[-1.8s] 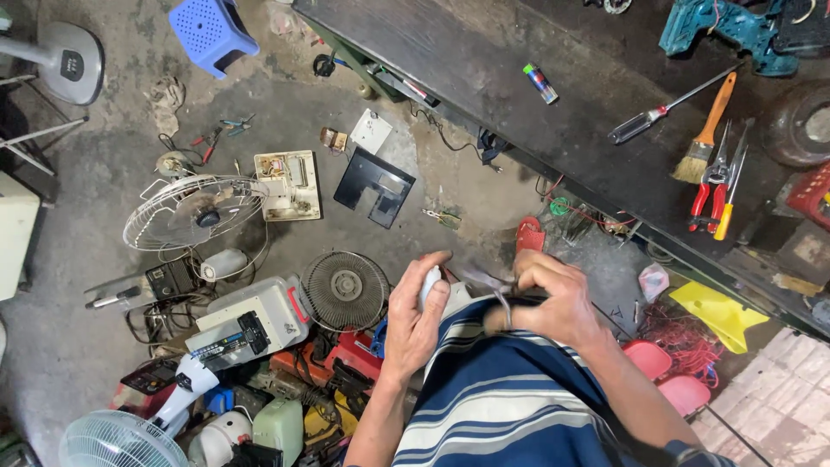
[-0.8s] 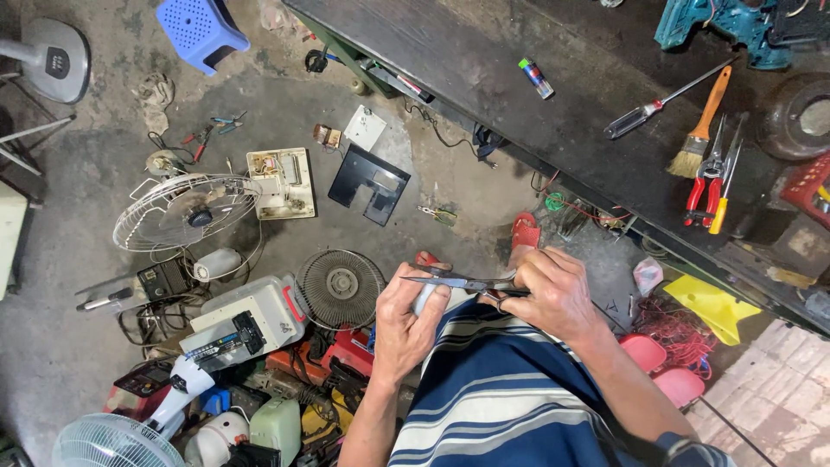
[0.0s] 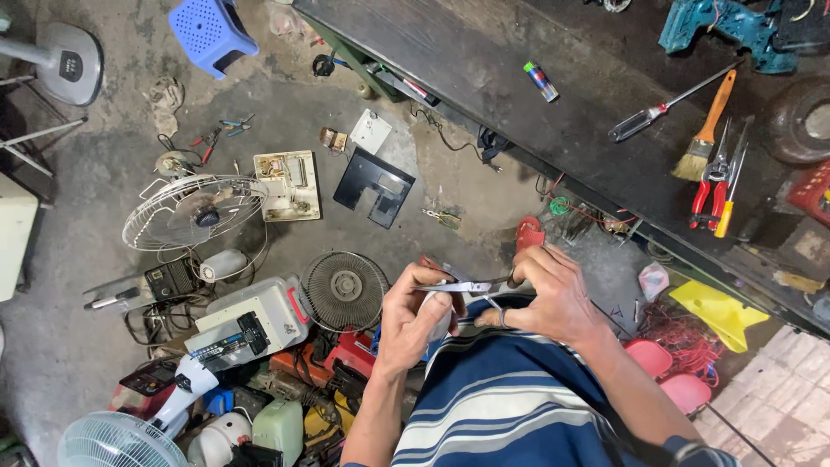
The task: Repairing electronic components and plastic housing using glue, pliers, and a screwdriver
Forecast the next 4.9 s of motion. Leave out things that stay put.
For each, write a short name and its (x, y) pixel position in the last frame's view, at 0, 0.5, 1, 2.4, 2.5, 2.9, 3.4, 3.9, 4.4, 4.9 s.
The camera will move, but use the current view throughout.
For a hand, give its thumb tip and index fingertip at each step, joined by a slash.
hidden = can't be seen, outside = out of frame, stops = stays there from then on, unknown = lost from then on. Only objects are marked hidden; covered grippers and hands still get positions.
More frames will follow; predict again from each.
small white glue bottle: (436, 304) (429, 305) (424, 302) (419, 299) (417, 296) (425, 297) (427, 304) (436, 300) (429, 307) (428, 306)
left hand: (446, 293)/(449, 283) (457, 299)/(448, 290) (445, 300)/(437, 284) (447, 301)/(435, 285) (442, 297)/(430, 283) (458, 301)/(442, 287) (454, 306)/(436, 291) (452, 299)/(443, 286) (455, 303)/(446, 290) (451, 300)/(445, 296)
right hand: (478, 305)/(523, 286) (492, 286)/(528, 292) (486, 294)/(524, 292) (496, 288)/(525, 295) (482, 305)/(522, 293) (489, 290)/(519, 291) (498, 281)/(530, 296) (492, 290)/(528, 296) (494, 285)/(528, 289) (514, 282)/(539, 299)

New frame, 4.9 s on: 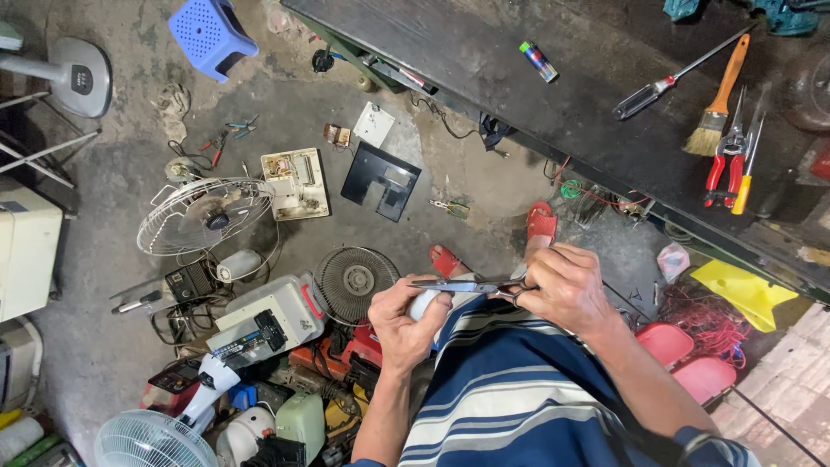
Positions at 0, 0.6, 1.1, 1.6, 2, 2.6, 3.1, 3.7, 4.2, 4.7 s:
metal scissors: (482, 287) (495, 284) (496, 287) (542, 248) (627, 189) (649, 157) (689, 170) hidden hidden hidden
small white glue bottle: (424, 304) (444, 298) (435, 300) (460, 282) (479, 282) (503, 308) (452, 324) (393, 257) (407, 228) (425, 222)
left hand: (447, 296)/(441, 292) (453, 294)/(448, 281) (456, 296)/(447, 290) (478, 297)/(474, 279) (488, 287)/(484, 271) (513, 307)/(514, 298) (458, 319)/(455, 312) (399, 253)/(395, 250) (414, 223)/(411, 223) (432, 217)/(426, 213)
right hand: (513, 274)/(539, 291) (495, 289)/(534, 287) (526, 274)/(551, 294) (531, 276)/(568, 274) (597, 217)/(627, 238) (637, 204)/(684, 211) (692, 198)/(707, 190) (503, 205)/(502, 198) (449, 199)/(448, 203) (456, 198)/(454, 197)

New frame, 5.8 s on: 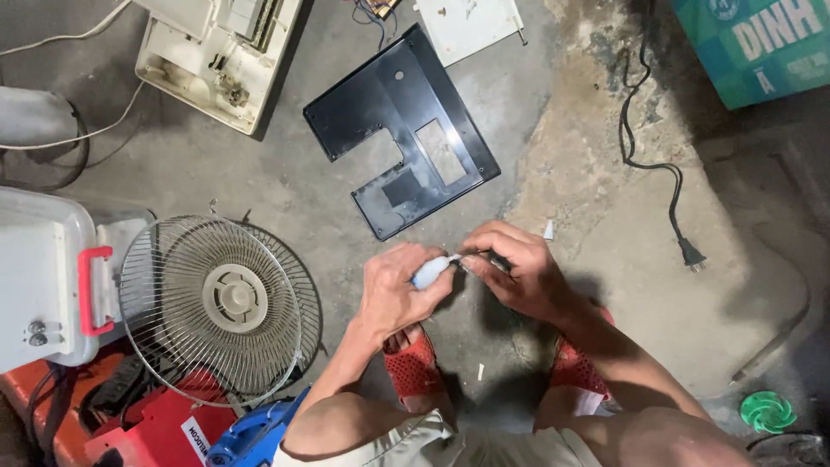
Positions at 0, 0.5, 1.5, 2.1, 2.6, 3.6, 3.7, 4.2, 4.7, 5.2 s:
small white glue bottle: (432, 271) (432, 275) (444, 273) (456, 250) (439, 205) (437, 208) (436, 210) (427, 215) (423, 218) (419, 219)
left hand: (453, 270)/(445, 260) (454, 273)/(443, 264) (456, 267)/(446, 260) (448, 255)/(448, 238) (430, 276)/(430, 266) (433, 291)/(433, 283) stops
right hand: (467, 255)/(464, 251) (462, 260)/(458, 255) (459, 260)/(459, 261) (459, 272)/(455, 237) (443, 218)/(437, 198) (437, 218)/(430, 202) (435, 220)/(430, 203) (429, 223)/(424, 207) (426, 227)/(425, 212) (427, 230)/(427, 213)

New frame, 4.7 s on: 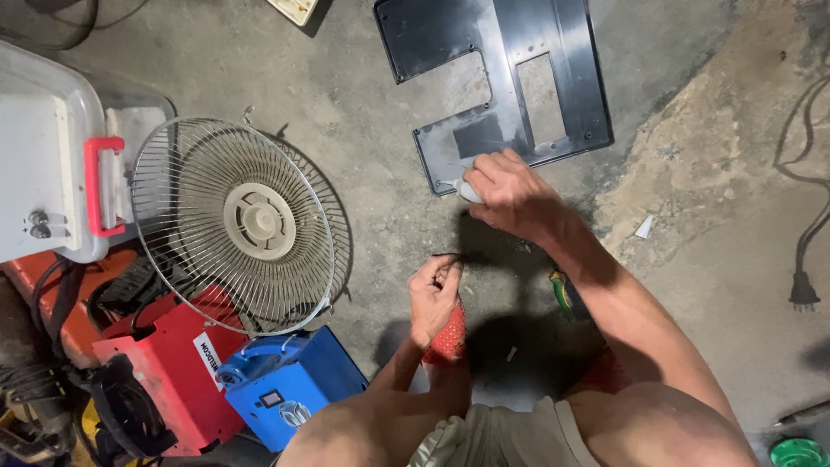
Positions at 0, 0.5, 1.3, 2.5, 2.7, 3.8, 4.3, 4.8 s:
small white glue bottle: (468, 189) (464, 190) (466, 190) (641, 172) (657, 154) hidden hidden hidden
small thin metal-tipped part: (446, 256) (445, 255) (446, 254) (413, 196) (407, 187) hidden hidden hidden
left hand: (459, 267)/(461, 262) (457, 268)/(460, 263) (455, 264)/(459, 259) (410, 203)/(418, 195) (398, 188)/(407, 189) unknown
right hand: (470, 200)/(473, 182) (471, 203)/(474, 184) (457, 202)/(475, 187) (622, 185)/(656, 165) (635, 165)/(680, 144) unknown

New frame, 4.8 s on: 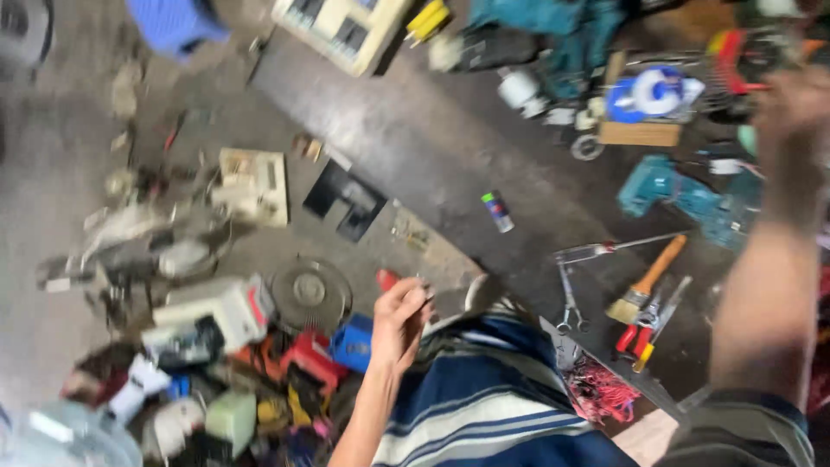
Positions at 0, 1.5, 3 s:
small thin metal-tipped part: (427, 293) (401, 310) hidden
left hand: (418, 296)/(421, 287) (398, 314)/(398, 307) (378, 329)/(376, 325)
right hand: (773, 82)/(776, 74) (420, 332)/(429, 328) (425, 323)/(426, 323)

